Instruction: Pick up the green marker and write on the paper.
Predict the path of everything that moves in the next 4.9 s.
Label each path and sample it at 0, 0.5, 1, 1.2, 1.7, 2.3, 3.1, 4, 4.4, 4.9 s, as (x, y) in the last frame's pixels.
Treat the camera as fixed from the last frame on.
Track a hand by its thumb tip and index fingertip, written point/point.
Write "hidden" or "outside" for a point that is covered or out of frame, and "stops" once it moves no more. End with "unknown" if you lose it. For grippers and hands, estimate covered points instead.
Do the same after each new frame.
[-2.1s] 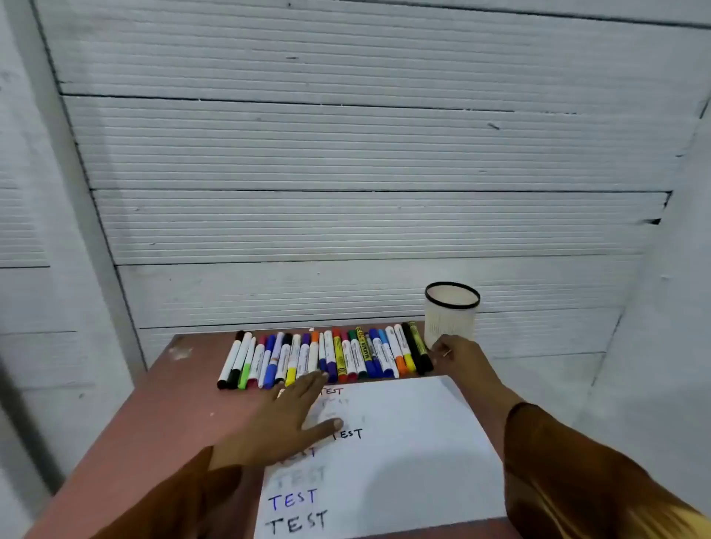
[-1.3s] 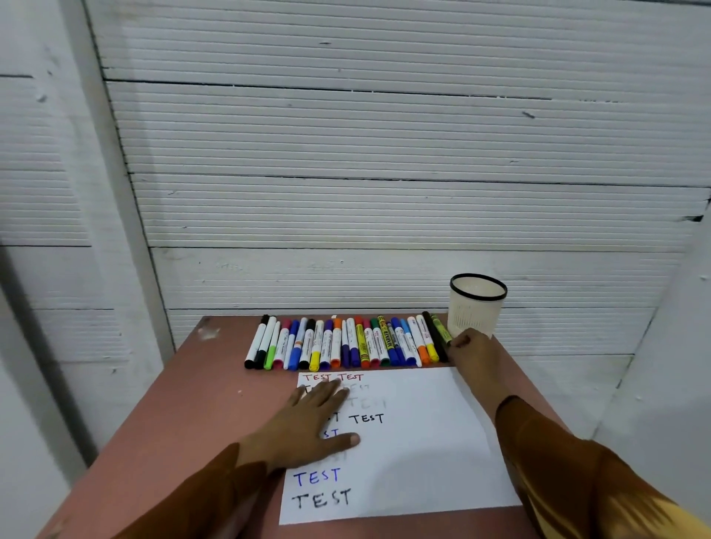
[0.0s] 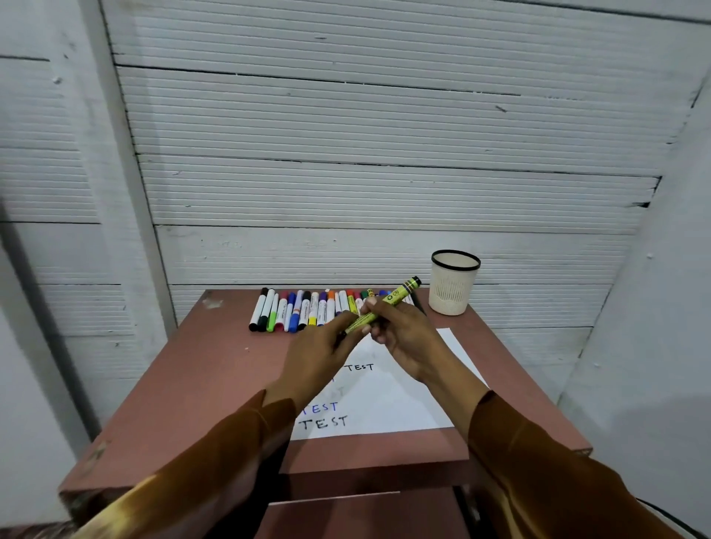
green marker with black cap: (384, 304) (429, 328) (433, 335) (433, 338) (434, 343) (427, 346) (430, 345) (439, 340) stops
white paper with TEST writing: (387, 381) (403, 381) (426, 373) stops
left hand: (367, 321)/(361, 314) (335, 372)/(335, 357) (374, 378)/(367, 361) stops
right hand: (366, 298)/(362, 311) (395, 324)/(396, 318) (405, 343)/(406, 341) (404, 352)/(411, 348) (404, 355)/(414, 356) (397, 355)/(407, 357) (401, 355)/(410, 357) (409, 353)/(419, 354) stops

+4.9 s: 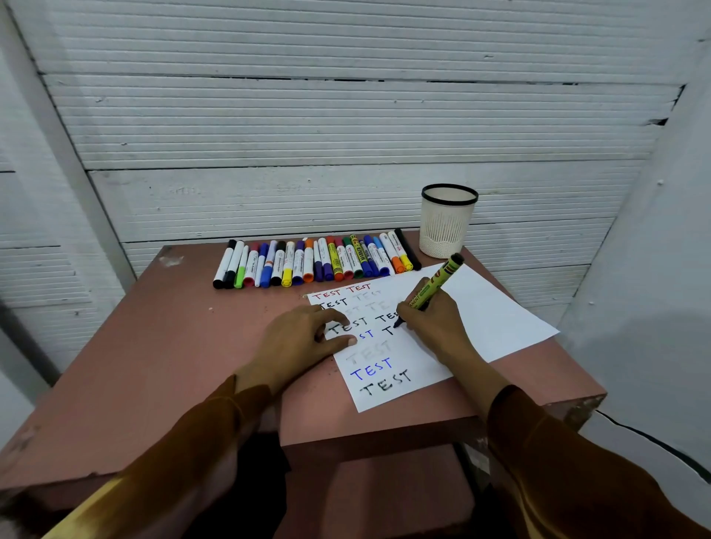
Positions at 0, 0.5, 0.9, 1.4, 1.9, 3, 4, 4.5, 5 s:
green marker with black cap: (430, 288) (434, 287) (433, 288) (439, 286) (442, 285) (418, 269) (357, 292) (338, 287) (305, 283)
left hand: (357, 332)/(350, 318) (357, 334)/(350, 318) (357, 333)/(350, 317) (356, 334)/(351, 319) (357, 334)/(351, 318) (317, 306)/(331, 289) (303, 294)/(301, 282) (290, 279)/(297, 274) (274, 249)/(284, 252)
right hand: (397, 304)/(408, 304) (400, 302)/(413, 304) (401, 303)/(414, 305) (405, 301)/(418, 302) (408, 297)/(421, 299) (389, 265)/(389, 267) (355, 286)/(355, 283) (348, 281)/(354, 283) (310, 282)/(305, 260)

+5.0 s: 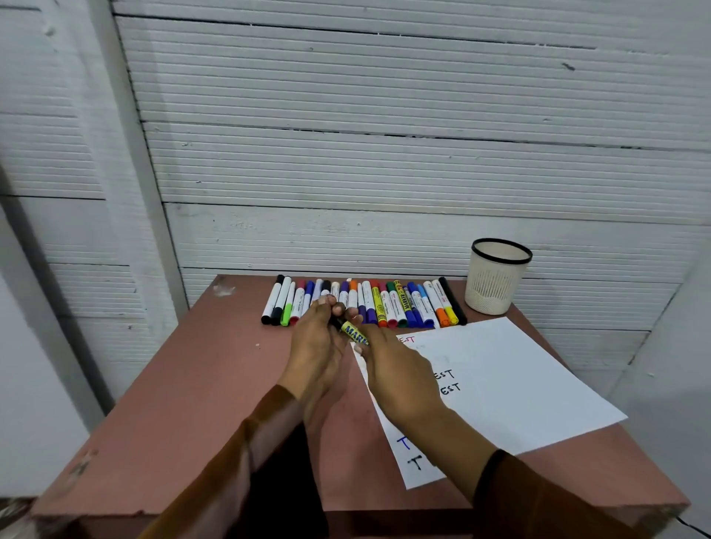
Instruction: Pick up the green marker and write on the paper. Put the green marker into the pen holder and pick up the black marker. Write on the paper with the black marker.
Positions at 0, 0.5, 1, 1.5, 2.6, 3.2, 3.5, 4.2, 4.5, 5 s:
green marker with black cap: (357, 336) (396, 333) (489, 219) (485, 250) stops
black marker: (452, 301) (452, 301) (452, 301) (452, 301) (459, 297) (391, 262) (429, 282) (428, 316) (455, 348) (471, 339)
white paper with TEST writing: (475, 393) (475, 393) (450, 388) (462, 391) (462, 391) (462, 391) (462, 391) (462, 391) (462, 391) (458, 396)
left hand: (327, 296)/(338, 301) (358, 290)/(372, 296) (364, 340)/(366, 336) (364, 340)/(367, 334) (366, 313)/(363, 318) (388, 288)/(401, 297) (413, 305)/(418, 284) (374, 305)/(387, 268) (400, 332)/(413, 330) (402, 384)/(409, 353)
right hand: (361, 334)/(356, 310) (388, 321)/(383, 323) (497, 222)/(498, 204) (492, 256)/(498, 238) (477, 310)/(480, 303) (412, 319)/(420, 308) (415, 289)/(404, 283) (417, 299)/(402, 300) (419, 332)/(428, 327) (458, 315)/(439, 302)

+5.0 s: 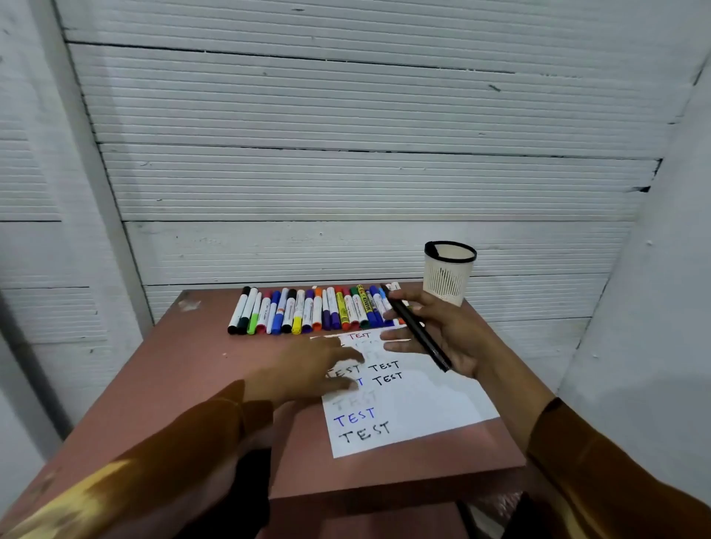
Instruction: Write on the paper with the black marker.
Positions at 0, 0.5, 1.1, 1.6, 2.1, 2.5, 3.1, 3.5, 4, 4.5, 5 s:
black marker: (419, 330) (438, 326) (424, 345) (416, 348) (425, 346) (420, 345) (432, 344) stops
left hand: (361, 377)/(368, 349) (367, 390)/(369, 360) stops
right hand: (405, 310)/(388, 299) (401, 332)/(401, 333) (395, 364)/(403, 363) (391, 366)/(398, 367) (397, 360)/(404, 363) (394, 363)/(404, 366) (405, 360)/(415, 363) stops

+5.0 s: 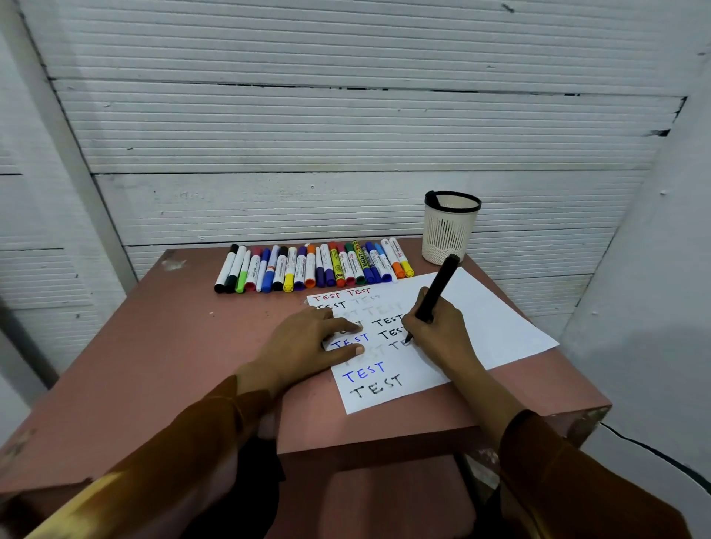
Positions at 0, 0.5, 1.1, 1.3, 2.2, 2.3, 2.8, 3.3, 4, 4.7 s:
black marker: (433, 297) (455, 297) (447, 299) (448, 300) (449, 296) (452, 296) (453, 295) (464, 293) (395, 289) (359, 290)
left hand: (365, 345)/(365, 320) (364, 345)/(364, 320) (365, 344)/(365, 320) (364, 344)/(364, 321) (364, 344)/(364, 320) (364, 343)/(364, 321) (364, 345)/(364, 321) (337, 326)/(342, 297) (331, 318)/(328, 296) (309, 296)/(315, 292)
right hand: (404, 316)/(417, 318) (417, 316)/(427, 310) (413, 317)/(423, 317) (414, 319)/(425, 319) (415, 315)/(428, 316) (417, 311)/(430, 313) (419, 312)/(432, 314) (425, 297)/(429, 299) (386, 281)/(376, 285) (368, 274)/(360, 277)

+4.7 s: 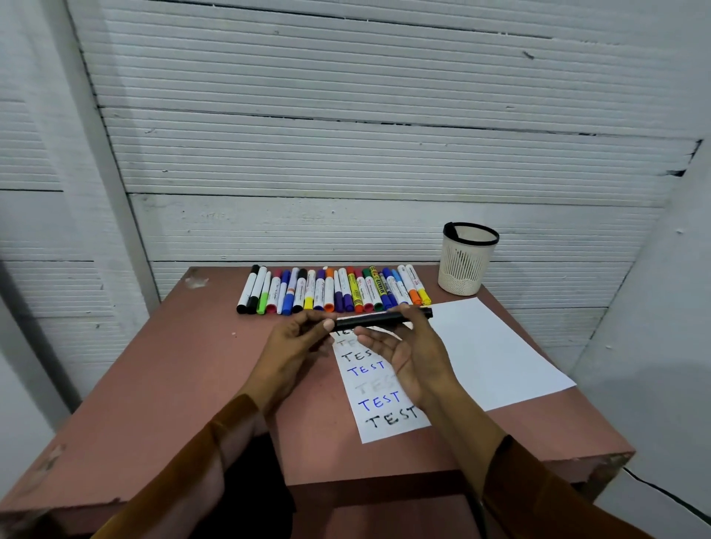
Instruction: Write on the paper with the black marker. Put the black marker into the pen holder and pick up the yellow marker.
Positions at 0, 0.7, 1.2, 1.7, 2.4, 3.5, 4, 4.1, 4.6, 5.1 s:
black marker: (380, 319) (340, 322) (360, 332) (444, 250) (472, 235) (435, 231) stops
white marker with yellow cap: (418, 284) (418, 284) (418, 284) (418, 284) (418, 284) (417, 282) (416, 281) (418, 282) (399, 275) (416, 291)
white paper with TEST writing: (439, 363) (439, 363) (439, 363) (420, 367) (427, 366) stops
left hand: (331, 323)/(337, 319) (313, 286)/(328, 291) (326, 270)/(345, 274) (351, 328)/(349, 318) (350, 330)/(349, 319) (352, 330)/(350, 320) (352, 331)/(350, 321) (352, 330)/(350, 322) (338, 289)/(345, 302) (403, 304)/(410, 285)
right hand: (391, 305)/(383, 307) (345, 326)/(345, 313) (352, 310)/(342, 320) (444, 241)/(446, 235) (468, 235)/(472, 233) (435, 302)/(426, 291) (431, 300)/(424, 300) (433, 298)/(428, 295) (419, 303)/(422, 301) (397, 294)/(387, 286)

